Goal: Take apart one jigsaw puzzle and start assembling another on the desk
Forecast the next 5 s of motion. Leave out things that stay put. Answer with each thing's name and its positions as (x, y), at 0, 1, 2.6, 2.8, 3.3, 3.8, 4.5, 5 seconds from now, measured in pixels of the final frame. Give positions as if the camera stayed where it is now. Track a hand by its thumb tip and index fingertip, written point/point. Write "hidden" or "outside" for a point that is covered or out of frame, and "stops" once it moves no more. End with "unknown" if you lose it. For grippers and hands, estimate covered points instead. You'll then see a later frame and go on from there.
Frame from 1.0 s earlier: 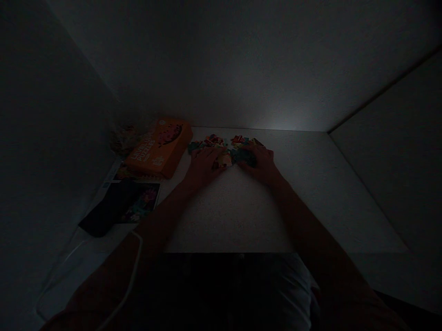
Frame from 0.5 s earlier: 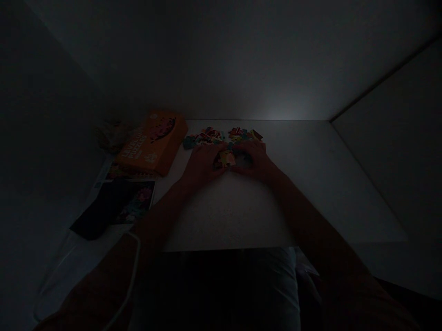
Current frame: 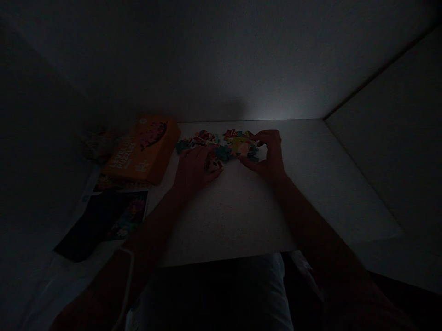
yellow and peach puzzle piece: (240, 147) (215, 192) (215, 192) (215, 192) hidden hidden hidden hidden
pink puzzle piece with dark spots: (214, 165) (216, 164) (223, 202) stops
olive green puzzle piece: hidden hidden (226, 161) (228, 160) (222, 188) stops
pink and red puzzle piece: hidden hidden hidden hidden (206, 158) (210, 155) (240, 153) (254, 151)
left hand: (219, 168)/(220, 148) (222, 166)/(221, 143) (225, 160)/(223, 160) (225, 158)/(219, 160) (207, 162)/(198, 145) (209, 160)/(206, 139) (213, 165)/(211, 139) (210, 161)/(204, 145)
right hand: (240, 157)/(249, 139) (232, 167)/(232, 163) (229, 166)/(227, 145) (235, 158)/(237, 159) (230, 167)/(236, 168) (230, 162)/(231, 150) (235, 161)/(240, 139) unknown

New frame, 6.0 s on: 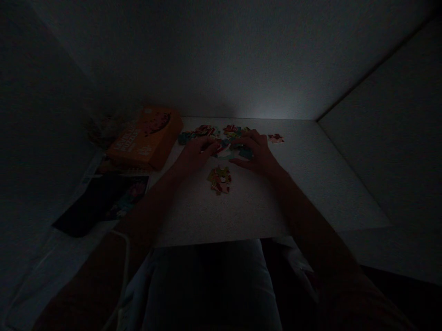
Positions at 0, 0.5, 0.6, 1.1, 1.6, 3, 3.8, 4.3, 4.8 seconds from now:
green, white and red puzzle piece: (221, 147) (222, 175) (222, 175) (222, 175) (222, 175) hidden hidden hidden hidden
red puzzle piece with white lettering: hidden hidden hidden (221, 142) (229, 148) (220, 174) (220, 174) (220, 174) hidden
tan and red puzzle piece: hidden hidden hidden hidden hidden hidden (213, 145) (213, 146) (227, 174)
left hand: (219, 143)/(218, 149) (216, 157)/(216, 142) (216, 156)/(217, 142) (214, 139)/(212, 141) (213, 133)/(213, 140) (211, 148)/(209, 145) (213, 154)/(212, 135) (219, 151)/(214, 142) (222, 155)/(221, 140)
right hand: (229, 163)/(228, 143) (231, 156)/(235, 144) (230, 156)/(234, 146) (228, 159)/(232, 131) (227, 162)/(227, 141) (238, 143)/(237, 139) (230, 147)/(234, 150) (227, 149)/(230, 147) (240, 142)/(241, 134)

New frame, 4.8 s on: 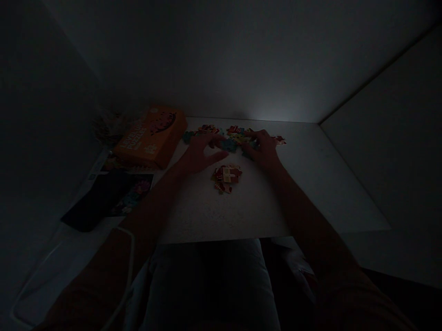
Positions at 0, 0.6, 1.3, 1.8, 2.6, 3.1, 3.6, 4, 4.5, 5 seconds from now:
yellow-green puzzle piece: (244, 140) (244, 141) (239, 137) (281, 137) (279, 138) (277, 139) hidden hidden hidden hidden
mint green puzzle piece: hidden hidden hidden (249, 144) (250, 143) (230, 171) stops
yellow puzzle piece: hidden hidden hidden hidden hidden hidden hidden hidden (253, 127) (243, 137)
left hand: (225, 155)/(224, 141) (211, 150)/(208, 138) (211, 148)/(208, 137) (211, 146)/(207, 137) stops
right hand: (243, 143)/(243, 135) (239, 145)/(245, 136) (236, 146)/(242, 128) (280, 135)/(282, 137) (246, 150)/(252, 138) (237, 157)/(240, 141) (247, 149)/(253, 141) (248, 144)/(252, 139) (256, 132)/(255, 139) (249, 139)/(249, 136)

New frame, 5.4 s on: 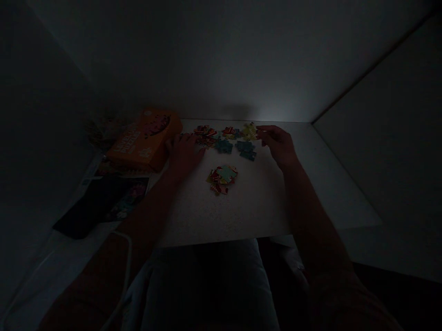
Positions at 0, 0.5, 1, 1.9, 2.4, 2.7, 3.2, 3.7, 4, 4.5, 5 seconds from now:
yellow puzzle piece: (249, 132) (271, 138) (271, 138) (271, 138) (271, 138) hidden hidden hidden hidden hidden hidden
pale green puzzle piece with white stripe: hidden hidden (249, 141) (227, 155) (227, 176) (227, 176) (227, 176) (227, 176) (228, 178) (220, 175) (215, 182)
pink and yellow puzzle piece: hidden hidden hidden (214, 143) (224, 148) (260, 130) (270, 137) stops
teal puzzle piece: (247, 154) (247, 154) (247, 154) (247, 154) (247, 154) (247, 154) (245, 151) (238, 169) hidden hidden hidden
left hand: (203, 148)/(200, 139) (204, 148)/(200, 139) (204, 148)/(200, 139) (219, 143)/(216, 142) (222, 144)/(220, 148) (215, 141)/(213, 143) (212, 142)/(210, 144) (211, 143)/(210, 143) (232, 173)/(232, 160) (219, 179)/(221, 167) (220, 157)/(216, 156)
right hand: (256, 132)/(256, 132) (242, 153)/(247, 144) (252, 138)/(252, 142) (228, 154)/(231, 149) (228, 151)/(231, 153) (262, 131)/(264, 139) (242, 156)/(247, 151) (241, 157)/(242, 159) (231, 154)/(230, 143) (227, 153)/(229, 148) (238, 137)/(239, 145)

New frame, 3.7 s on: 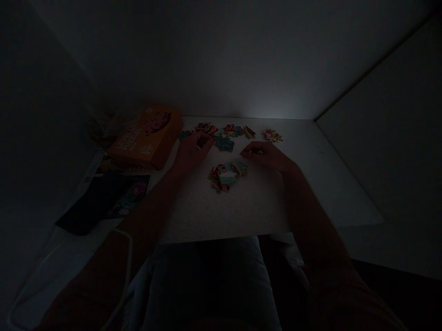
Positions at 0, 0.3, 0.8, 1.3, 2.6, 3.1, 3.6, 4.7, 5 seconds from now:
pale green puzzle piece with white stripe: (228, 174) (229, 176) (221, 173) (217, 180) (217, 180) hidden hidden hidden hidden
peach and red puzzle piece: hidden hidden hidden (236, 139) (245, 129) (244, 129) hidden (229, 164) (229, 164)
brown and yellow puzzle piece: hidden hidden hidden hidden (216, 166) (202, 193) stops
left hand: (212, 140)/(211, 141) (234, 171)/(234, 158) (220, 176)/(222, 165) (221, 155)/(217, 153) (217, 139)/(216, 146) (212, 148)/(212, 146) (215, 154)/(214, 149) (210, 144)/(209, 144) (210, 145)/(209, 145)
right hand: (242, 154)/(243, 156) (232, 151)/(231, 141) (228, 151)/(230, 146) (240, 134)/(241, 143) (254, 126)/(248, 135) (252, 127)/(252, 132) (238, 148)/(237, 141) (241, 152)/(241, 149) (248, 143)/(250, 132)

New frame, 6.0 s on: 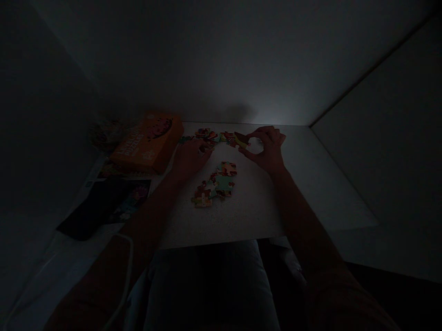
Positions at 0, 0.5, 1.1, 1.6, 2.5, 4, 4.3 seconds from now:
brown and yellow striped puzzle piece: (239, 140) (234, 150) (226, 168) stops
small bunch of multicolored puzzle pieces: (231, 137) (231, 137) (233, 139) (239, 139) (239, 143) (242, 137) (228, 143)
left hand: (210, 151)/(209, 149) (210, 151)/(208, 149) (206, 149)/(204, 148) (208, 149)/(205, 149) (218, 153)/(213, 136) (217, 148)/(210, 132) (219, 156)/(215, 136)
right hand: (240, 149)/(245, 137) (234, 160)/(238, 145) (227, 147)/(233, 134) (236, 145)/(243, 138) (235, 154)/(236, 136) (238, 149)/(247, 140) (228, 155)/(232, 137)

